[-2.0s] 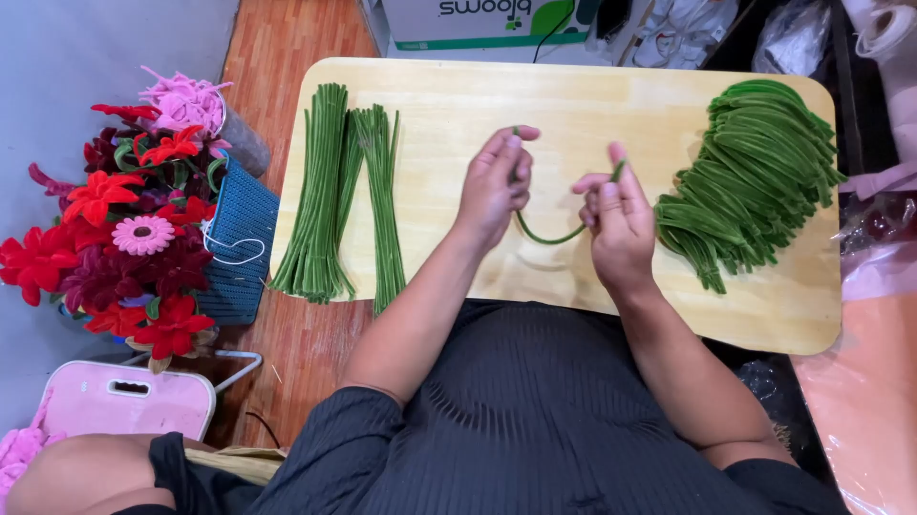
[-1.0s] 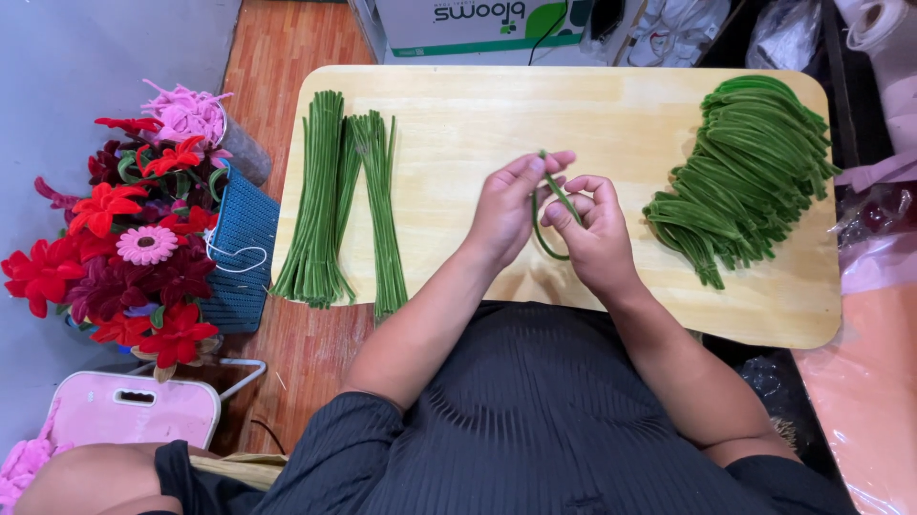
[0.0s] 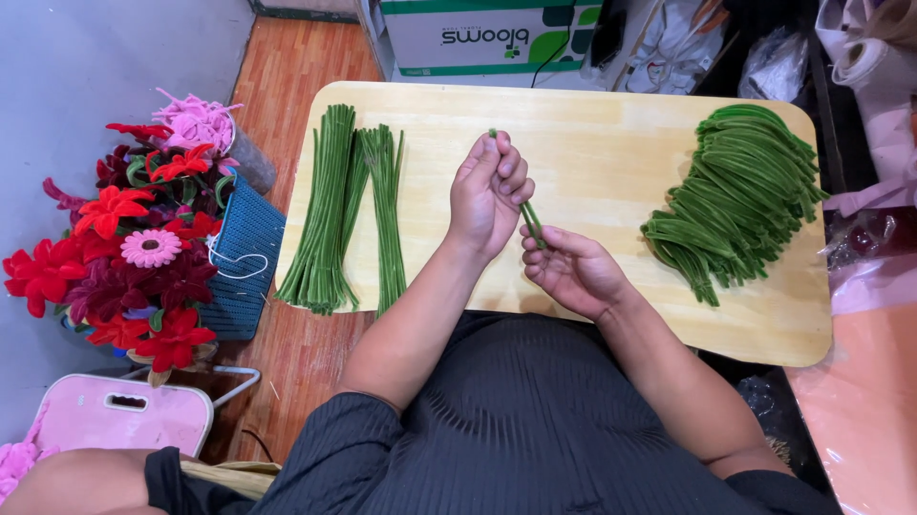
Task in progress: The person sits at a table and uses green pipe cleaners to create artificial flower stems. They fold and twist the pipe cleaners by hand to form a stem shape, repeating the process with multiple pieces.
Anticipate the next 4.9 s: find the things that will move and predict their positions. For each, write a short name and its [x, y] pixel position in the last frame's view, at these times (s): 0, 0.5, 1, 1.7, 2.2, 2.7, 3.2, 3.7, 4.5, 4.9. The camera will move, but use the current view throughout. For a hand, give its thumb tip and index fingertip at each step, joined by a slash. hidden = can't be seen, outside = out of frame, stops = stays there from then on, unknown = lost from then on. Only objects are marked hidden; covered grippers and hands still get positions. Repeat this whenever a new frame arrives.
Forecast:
green pipe cleaner: [527, 216] [524, 205] [470, 204] [368, 236] [416, 177] [532, 194] [500, 196] [498, 210] [494, 234] [487, 230]
green pipe cleaner: hidden hidden hidden [394, 229] [611, 206] [605, 272] [574, 226] [552, 214] [566, 259] [571, 235]
left hand: [492, 136]/[503, 147] [485, 134]/[496, 143] [454, 210]/[462, 211] [375, 196]/[383, 209] [423, 167]/[425, 152] [545, 163]/[538, 158] [514, 170]/[522, 146] [492, 150]/[504, 165] [569, 213]/[566, 230] [565, 212]/[572, 216]
right hand: [545, 228]/[522, 228] [546, 227]/[542, 215] [486, 208]/[487, 183] [400, 261]/[395, 265] [610, 151]/[620, 132] [578, 219]/[572, 207] [562, 249]/[579, 179] [666, 194]/[662, 189] [561, 177]/[565, 158] [607, 137]/[600, 135]

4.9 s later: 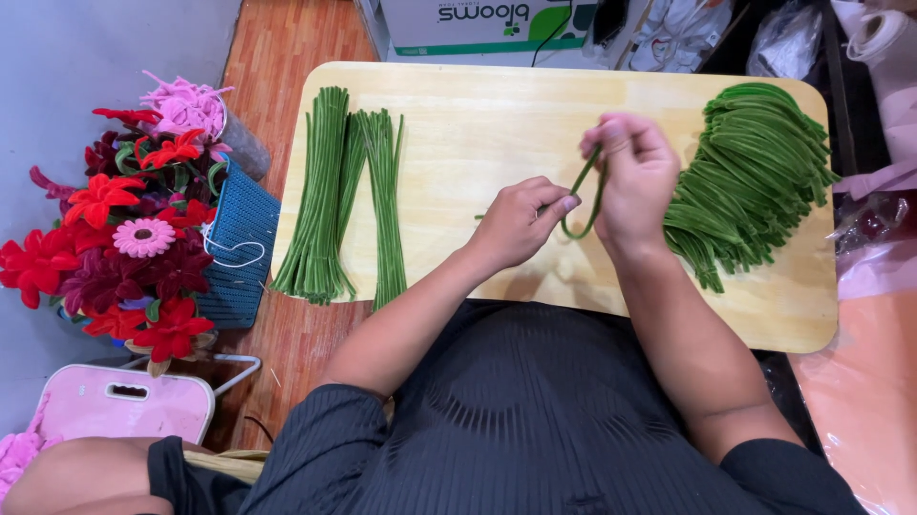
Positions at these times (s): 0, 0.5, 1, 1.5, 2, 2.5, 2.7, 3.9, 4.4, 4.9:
green pipe cleaner: [487, 217] hidden hidden hidden [532, 223] [585, 211] [554, 200] [571, 199] [549, 186] [557, 210]
green pipe cleaner: [575, 222] [612, 150] [596, 138] [521, 236] [515, 257] [518, 247] [498, 179] [544, 191] [549, 163] [557, 210]
left hand: [568, 198]/[575, 202] [564, 193]/[570, 183] [535, 183]/[539, 183] [539, 225]/[556, 215] [544, 227]/[557, 204] [549, 211]/[555, 204] [547, 197]/[551, 199] [541, 199]/[556, 190] [538, 183]/[545, 184] [532, 169]/[536, 174]
right hand: [613, 118]/[605, 116] [708, 71]/[693, 80] [652, 121]/[687, 70] [568, 210]/[573, 217] [576, 217]/[567, 221] [564, 207]/[559, 213] [562, 197]/[555, 202] [558, 198]/[555, 202] [554, 192]/[553, 183] [561, 186]/[558, 185]

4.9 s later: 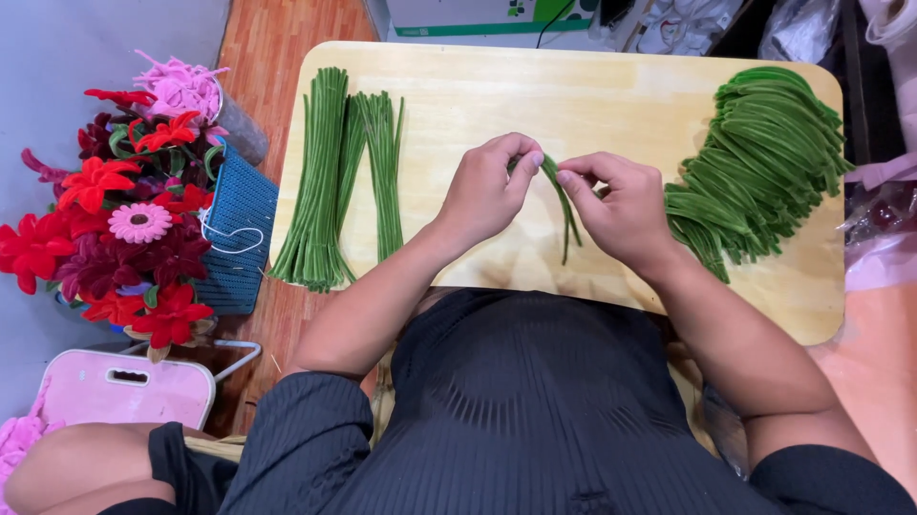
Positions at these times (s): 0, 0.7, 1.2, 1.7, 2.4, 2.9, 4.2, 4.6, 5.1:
green pipe cleaner: [560, 197] [547, 179] [560, 193] [555, 195] [564, 214] [559, 211] [545, 214] [549, 206] [555, 199]
green pipe cleaner: [560, 197] [547, 188] [564, 203] [550, 201] [560, 216] [559, 211] [545, 214] [549, 206] [555, 199]
left hand: [536, 155]/[539, 160] [530, 171]/[535, 182] [530, 150]/[538, 152] [546, 183]/[540, 170] [534, 171]/[541, 170] [534, 173]/[537, 170] [512, 200]/[521, 195] [514, 185]/[522, 178] [504, 175]/[508, 167]
right hand: [565, 172]/[562, 172] [559, 178]/[550, 173] [553, 167]/[543, 173] [551, 179]/[542, 177] [557, 189]/[554, 180] [546, 196]/[540, 196] [558, 221]/[548, 213] [559, 216]/[549, 206] [582, 214]/[573, 215]

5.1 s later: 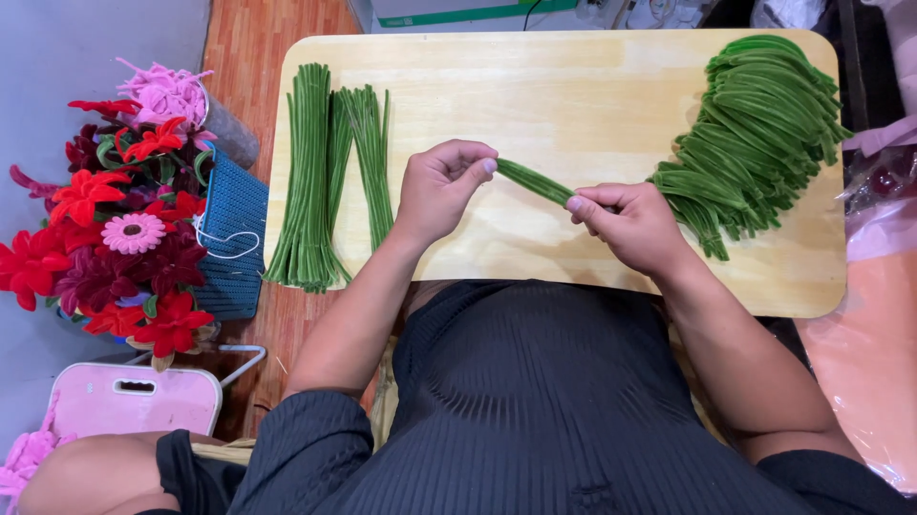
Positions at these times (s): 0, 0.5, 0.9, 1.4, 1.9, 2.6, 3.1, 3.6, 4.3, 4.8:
green pipe cleaner: [545, 186] [560, 151] [532, 166] [522, 161] [543, 176] [544, 192] [563, 203] [554, 182] [547, 164] [541, 149]
green pipe cleaner: [545, 186] [560, 151] [532, 166] [522, 161] [543, 176] [550, 192] [569, 205] [557, 182] [551, 163] [546, 147]
left hand: [491, 164]/[495, 155] [518, 177]/[483, 101] [562, 244]/[584, 164] [549, 237]/[571, 152] [546, 185]/[551, 153] [540, 190]/[528, 205] [562, 202]/[546, 208] [554, 180]/[531, 190] [543, 173]/[528, 181] [535, 155]/[550, 172]
right hand: [573, 199]/[564, 201] [598, 176]/[588, 186] [578, 186]/[569, 197] [568, 180]/[572, 171] [573, 182]/[575, 183] [557, 196]/[559, 194] [585, 168]/[591, 173] [566, 187]/[571, 192] [558, 175]/[565, 180] [562, 158]/[560, 157]

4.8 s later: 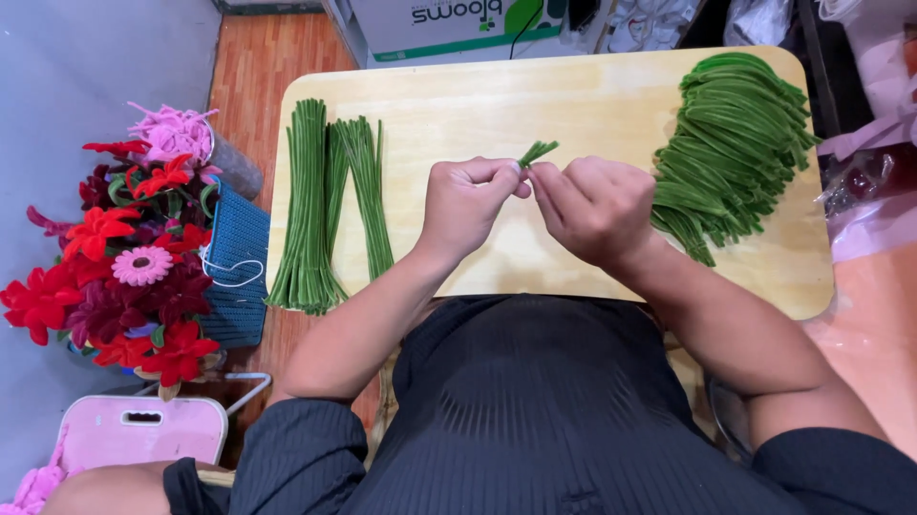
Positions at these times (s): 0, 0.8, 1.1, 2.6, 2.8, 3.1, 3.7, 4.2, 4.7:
green pipe cleaner: [521, 164] hidden hidden [495, 161] [503, 169] [525, 192] [698, 166] [618, 214] [613, 213]
green pipe cleaner: [526, 162] hidden hidden [495, 161] [503, 169] [525, 192] [698, 166] [618, 214] [613, 213]
left hand: [517, 170]/[531, 185] [526, 201]/[508, 219] [525, 199]/[510, 213] [526, 167]/[523, 151] [516, 161]/[505, 142] [440, 125]/[429, 114] [455, 173]/[459, 161] [572, 210]/[564, 238] [585, 227]/[590, 174]
right hand: [541, 171]/[539, 170] [537, 196]/[528, 191] [537, 206]/[534, 212] [535, 204]/[521, 224] [536, 207]/[524, 228] [547, 219]/[538, 239] [739, 192]/[744, 176] [669, 211]/[668, 209] [677, 208]/[668, 205]

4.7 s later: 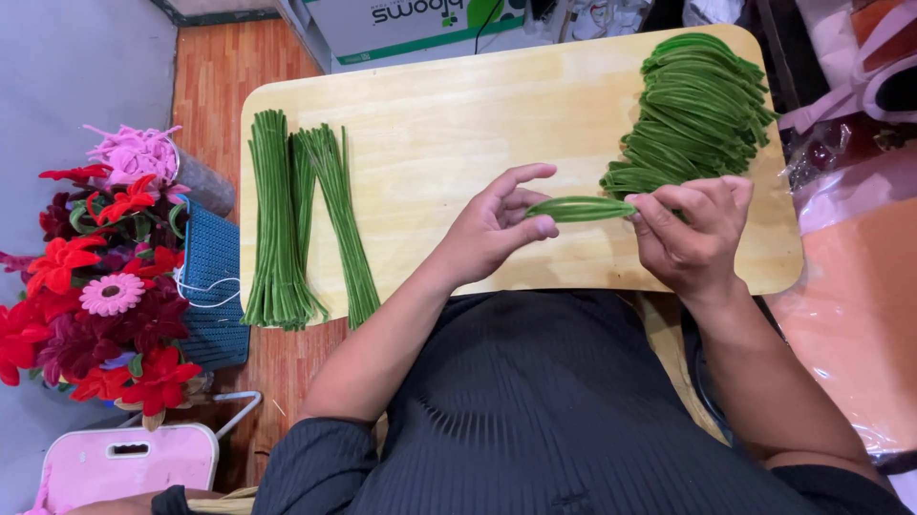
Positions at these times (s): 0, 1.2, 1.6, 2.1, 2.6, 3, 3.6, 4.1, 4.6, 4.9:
green pipe cleaner: [582, 209] [654, 164] hidden hidden hidden hidden hidden hidden hidden hidden
green pipe cleaner: [582, 209] [654, 164] hidden hidden hidden hidden hidden hidden hidden hidden
green pipe cleaner: hidden hidden [346, 219] [345, 211] [360, 193] [462, 128] [503, 168] [497, 197] [507, 209] [505, 209]
left hand: [552, 227]/[553, 173] [346, 188]/[348, 175] [334, 211]/[330, 195] [344, 224]/[336, 204] [345, 221]/[336, 203] [378, 203]/[362, 179] [439, 97]/[453, 83] [494, 110]/[519, 103] [500, 127]/[523, 118] [497, 126]/[516, 130]
right hand: [641, 200]/[632, 198] [695, 176]/[695, 152] [402, 215]/[402, 210] [340, 197]/[349, 190] [365, 167]/[366, 167] [463, 121]/[454, 103] [514, 182]/[507, 171] [498, 155]/[499, 178] [501, 159]/[503, 188] [495, 158]/[497, 187]

